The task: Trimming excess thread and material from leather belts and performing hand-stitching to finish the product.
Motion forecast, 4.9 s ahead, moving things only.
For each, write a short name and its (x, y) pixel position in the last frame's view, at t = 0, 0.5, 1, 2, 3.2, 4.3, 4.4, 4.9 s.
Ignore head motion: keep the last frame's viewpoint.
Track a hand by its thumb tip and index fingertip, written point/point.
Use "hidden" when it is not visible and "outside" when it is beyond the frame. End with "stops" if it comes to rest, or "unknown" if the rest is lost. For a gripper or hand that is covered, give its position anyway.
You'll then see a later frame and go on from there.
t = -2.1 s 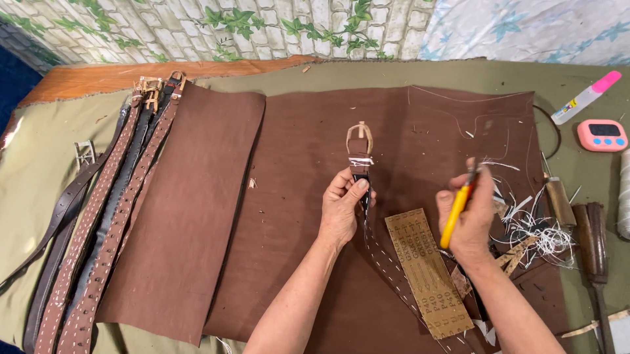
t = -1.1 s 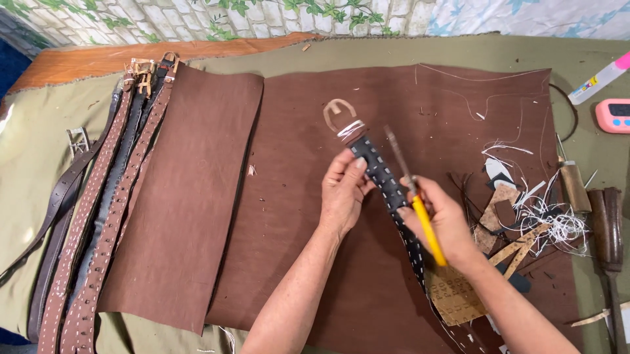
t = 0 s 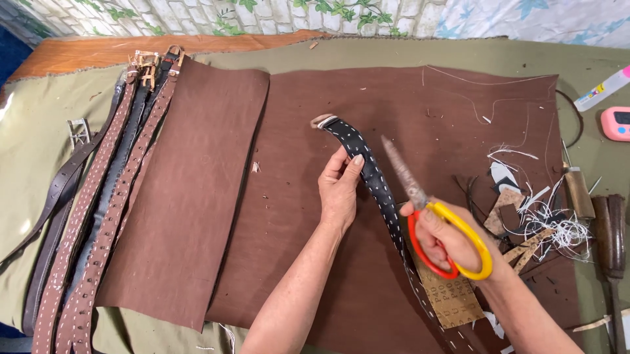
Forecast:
black and brown white-stitched belt: (396, 228) (395, 226) (393, 218) (390, 234) (386, 217) stops
scissors with red and yellow handles: (427, 211) (414, 216) (414, 216) (416, 218) (407, 222) (413, 216) stops
left hand: (362, 156)/(352, 141) (368, 157)/(361, 140) (367, 157)/(362, 142) (369, 163)/(370, 154) (351, 154)/(348, 143) (362, 156)/(359, 142) (364, 157)/(361, 144) (364, 160)/(367, 149)
right hand: (421, 207)/(405, 216) (411, 209)/(397, 224) (414, 207)/(393, 223) (412, 210)/(395, 226) (407, 212)/(391, 234) (420, 203)/(392, 224) (420, 205)/(392, 223) (427, 196)/(391, 218)

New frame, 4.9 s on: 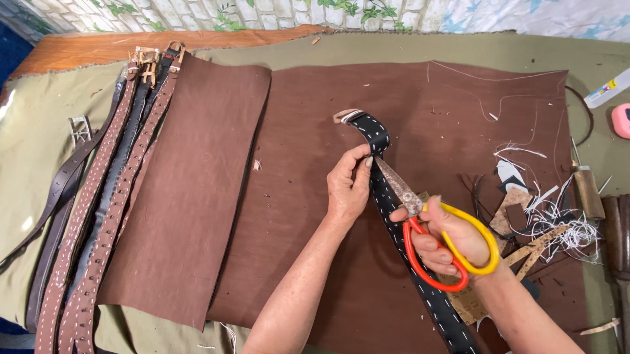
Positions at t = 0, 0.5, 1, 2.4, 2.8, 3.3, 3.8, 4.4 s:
black and brown white-stitched belt: (390, 212) (391, 213) (393, 210) (386, 200) (386, 200) (383, 199) (383, 199) (374, 190)
left hand: (368, 158)/(371, 147) (370, 160)/(371, 148) (380, 165)/(380, 154) (368, 156)/(366, 144) (373, 157)/(371, 145) (372, 158)/(373, 150) (373, 156)/(374, 149) (353, 152)/(351, 142)
right hand: (432, 196)/(395, 218) (411, 215)/(397, 226) (422, 202)/(398, 216) (419, 208)/(397, 224) (419, 206)/(400, 226) (437, 193)/(400, 229) (441, 196)/(401, 226) (415, 202)/(404, 246)

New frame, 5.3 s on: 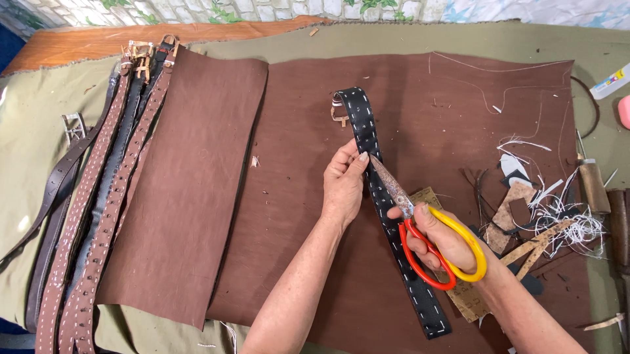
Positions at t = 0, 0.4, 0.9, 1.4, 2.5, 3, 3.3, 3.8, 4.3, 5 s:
black and brown white-stitched belt: (377, 185) (378, 183) (379, 186) (380, 186) (377, 173) (377, 175) (380, 178) (382, 179) (378, 156) (366, 147)
left hand: (368, 151)/(364, 136) (370, 152)/(369, 138) (373, 158)/(374, 149) (374, 154)/(374, 146) (370, 156)/(365, 144) (368, 154)/(362, 142) (374, 157)/(373, 144) (374, 159)/(377, 147) (380, 167)/(373, 138) (367, 155)/(361, 139)
right hand: (416, 199)/(394, 227) (420, 184)/(405, 245) (404, 217)/(398, 227) (439, 191)/(392, 212) (436, 179)/(413, 241) (433, 193)/(392, 209) (415, 202)/(405, 232) (425, 200)/(394, 215) (419, 199)/(400, 220) (419, 201)/(392, 218)

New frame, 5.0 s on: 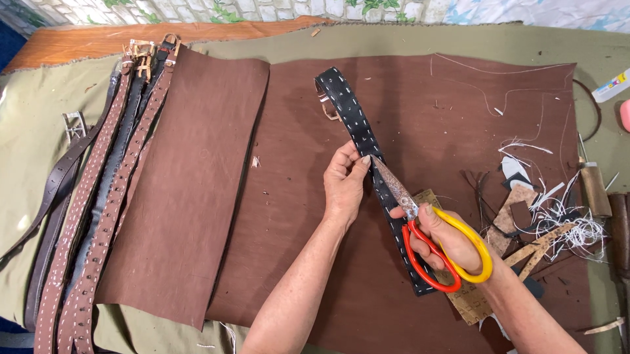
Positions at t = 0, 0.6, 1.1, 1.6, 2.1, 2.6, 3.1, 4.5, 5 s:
left hand: (368, 156)/(363, 139) (370, 158)/(371, 146) (381, 164)/(378, 148) (369, 157)/(365, 146) (373, 157)/(372, 149) (372, 157)/(372, 156) (371, 157)/(371, 159) (375, 160)/(375, 154) (375, 159)/(373, 163)
right hand: (421, 202)/(393, 220) (439, 193)/(394, 217) (416, 200)/(406, 236) (422, 200)/(396, 227) (421, 196)/(399, 232) (442, 191)/(392, 211) (444, 193)/(395, 208) (414, 211)/(394, 221) (405, 219)/(389, 214)

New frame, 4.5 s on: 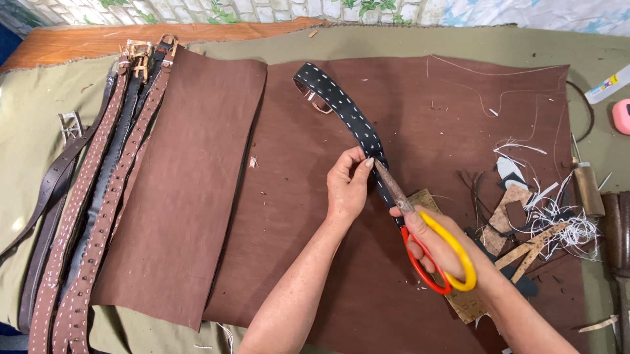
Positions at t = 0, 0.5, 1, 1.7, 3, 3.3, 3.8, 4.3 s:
black and brown white-stitched belt: (367, 138) (367, 137) (362, 135) (344, 131) (351, 135) (348, 141) (335, 143) (331, 143)
scissors with red and yellow handles: (413, 219) (410, 222) (416, 217) (416, 220) (412, 223) (424, 213) (427, 211) (422, 217)
left hand: (372, 161)/(372, 155) (372, 160)/(370, 164) (374, 159)/(373, 146) (363, 157)/(359, 144) (367, 167)/(374, 164) (367, 165)/(372, 164) (359, 159)/(359, 158) (358, 155)/(358, 152)
right hand: (410, 211)/(391, 221) (402, 220)/(386, 214) (425, 197)/(388, 219) (425, 190)/(405, 244) (402, 224)/(401, 201) (442, 193)/(432, 250) (438, 192)/(402, 189) (425, 198)/(396, 197)

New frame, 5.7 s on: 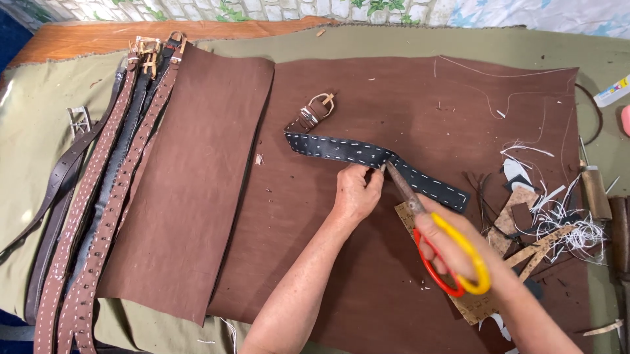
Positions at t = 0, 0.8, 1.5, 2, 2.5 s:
black and brown white-stitched belt: (349, 151) (352, 156) (344, 149) (346, 154) (345, 174)
scissors with red and yellow handles: (425, 218) (443, 212) (491, 178) (528, 166) (518, 158)
left hand: (374, 173)/(379, 171) (383, 158)/(388, 155) (358, 148)/(359, 160) (378, 156)/(380, 163) (380, 188)/(382, 190)
right hand: (419, 216)/(409, 197) (437, 205)/(417, 194) (481, 174)/(469, 164) (499, 171)/(533, 143) (510, 174)/(528, 153)

